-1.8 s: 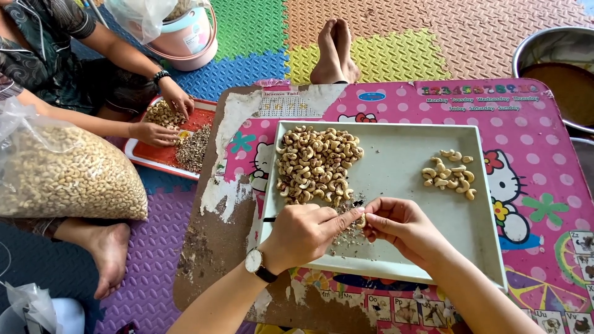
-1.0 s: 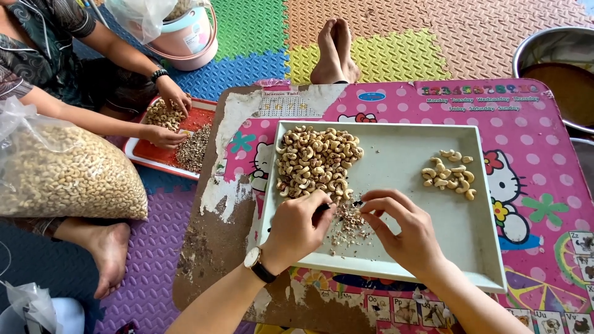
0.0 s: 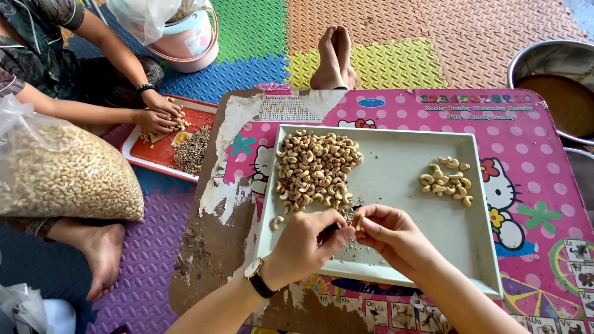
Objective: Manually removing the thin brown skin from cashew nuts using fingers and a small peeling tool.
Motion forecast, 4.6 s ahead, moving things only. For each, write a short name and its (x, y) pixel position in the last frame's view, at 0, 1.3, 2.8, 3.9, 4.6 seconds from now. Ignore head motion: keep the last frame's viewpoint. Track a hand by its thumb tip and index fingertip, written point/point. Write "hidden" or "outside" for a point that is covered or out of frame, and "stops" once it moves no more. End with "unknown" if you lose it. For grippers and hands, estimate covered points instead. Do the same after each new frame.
small black peeling knife: (327, 231) (297, 201) (315, 224) stops
left hand: (351, 232)/(347, 231) (315, 199)/(312, 194) (335, 231)/(359, 202) (338, 227)/(359, 204) (338, 224)/(358, 203)
right hand: (364, 224)/(356, 219) (379, 205)/(370, 190) (371, 217)/(359, 214) (367, 225)/(357, 213) (365, 223)/(355, 212)

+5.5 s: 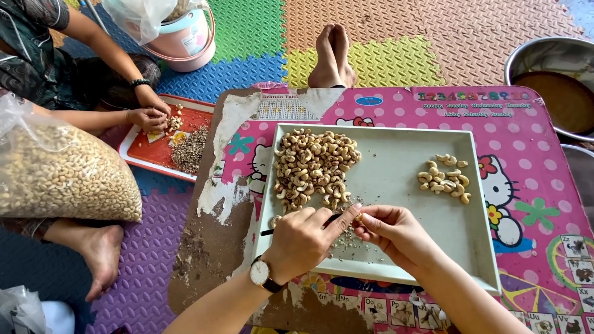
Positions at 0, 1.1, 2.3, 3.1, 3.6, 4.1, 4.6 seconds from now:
left hand: (332, 220)/(356, 201) (342, 227)/(360, 201) (338, 221)/(356, 198) (341, 229)/(363, 205) (340, 225)/(361, 204) (337, 227)/(361, 206) (340, 230)/(363, 207)

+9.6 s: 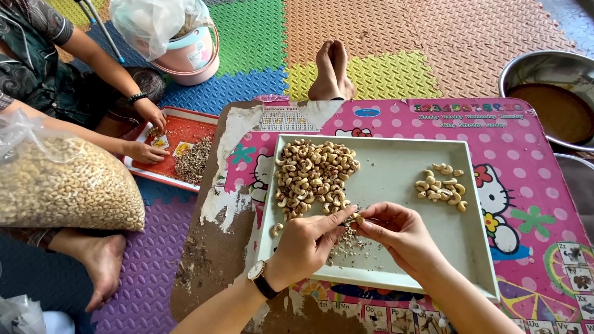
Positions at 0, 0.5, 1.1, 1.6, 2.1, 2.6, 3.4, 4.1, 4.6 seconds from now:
small black peeling knife: (317, 232) (316, 230) (317, 231) (317, 231) (316, 232) (316, 234) (314, 235) (309, 224) (265, 195)
cashew nut: (357, 218) (357, 222) (358, 223) (357, 222) (358, 223) (357, 224) (358, 227) (364, 220) (427, 194)
left hand: (338, 232)/(355, 207) (338, 231)/(354, 208) (337, 231)/(356, 211) (337, 232)/(353, 210) (337, 233)/(356, 215) (339, 235)/(358, 217) (337, 237)/(356, 218) (333, 221)/(323, 222) (275, 194)/(266, 191)
right hand: (367, 227)/(364, 216) (365, 230)/(365, 218) (361, 235)/(358, 214) (357, 238)/(357, 215) (357, 238)/(359, 215) (359, 238)/(362, 216) (360, 239)/(362, 219) (367, 226)/(366, 218) (430, 196)/(428, 189)

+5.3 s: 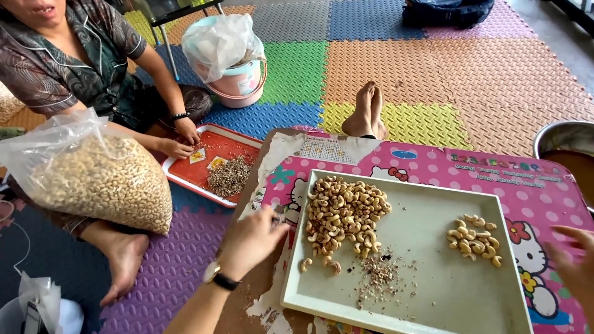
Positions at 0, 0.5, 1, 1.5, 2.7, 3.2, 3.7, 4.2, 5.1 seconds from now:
small black peeling knife: (265, 223) (233, 239) (214, 232) (323, 173) (360, 270) (358, 267) (360, 275) (359, 274) (345, 260)
cashew nut: hidden hidden hidden hidden (401, 265) (388, 267) (380, 277) (380, 274) (380, 267)
pink Hello Kitty lap table: (403, 260) (414, 255) (411, 249) stops
left hand: (281, 224)/(269, 219) (254, 236)/(233, 240) (240, 228)/(219, 228) (342, 169)/(344, 174) (387, 269)/(389, 245) (382, 278)/(379, 261) (378, 285)/(381, 271) (375, 286)/(379, 274) (376, 256)/(383, 240)

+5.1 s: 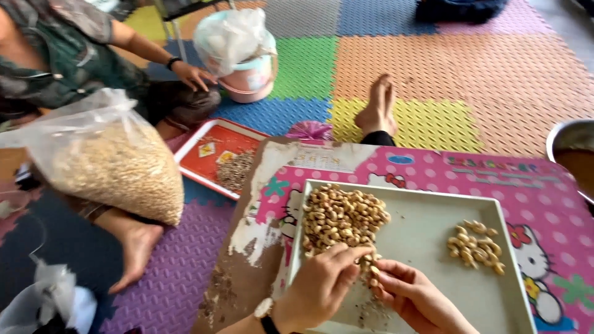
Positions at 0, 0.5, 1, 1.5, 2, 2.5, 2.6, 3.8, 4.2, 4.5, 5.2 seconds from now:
cashew nut: (373, 273) (376, 273) (380, 272) (382, 267) (386, 261) (383, 260) (383, 259) (376, 273) (372, 273) (374, 268) (377, 270)
left hand: (362, 271)/(371, 252) (364, 279)/(379, 253) (366, 282)/(382, 256) (360, 274)/(379, 252) (360, 280)/(380, 263) (363, 271)/(381, 259) (364, 270)/(381, 258) (360, 279)/(381, 257) (357, 277)/(379, 259) (359, 269)/(371, 251) (358, 279)/(382, 255)
right hand: (385, 277)/(375, 267) (387, 271)/(385, 266) (391, 276)/(389, 268) (394, 272)/(387, 260) (399, 269)/(388, 259) (397, 269)/(385, 261) (397, 269)/(385, 261) (387, 274)/(372, 262) (383, 278)/(371, 266) (383, 275)/(372, 262) (388, 275)/(375, 263)

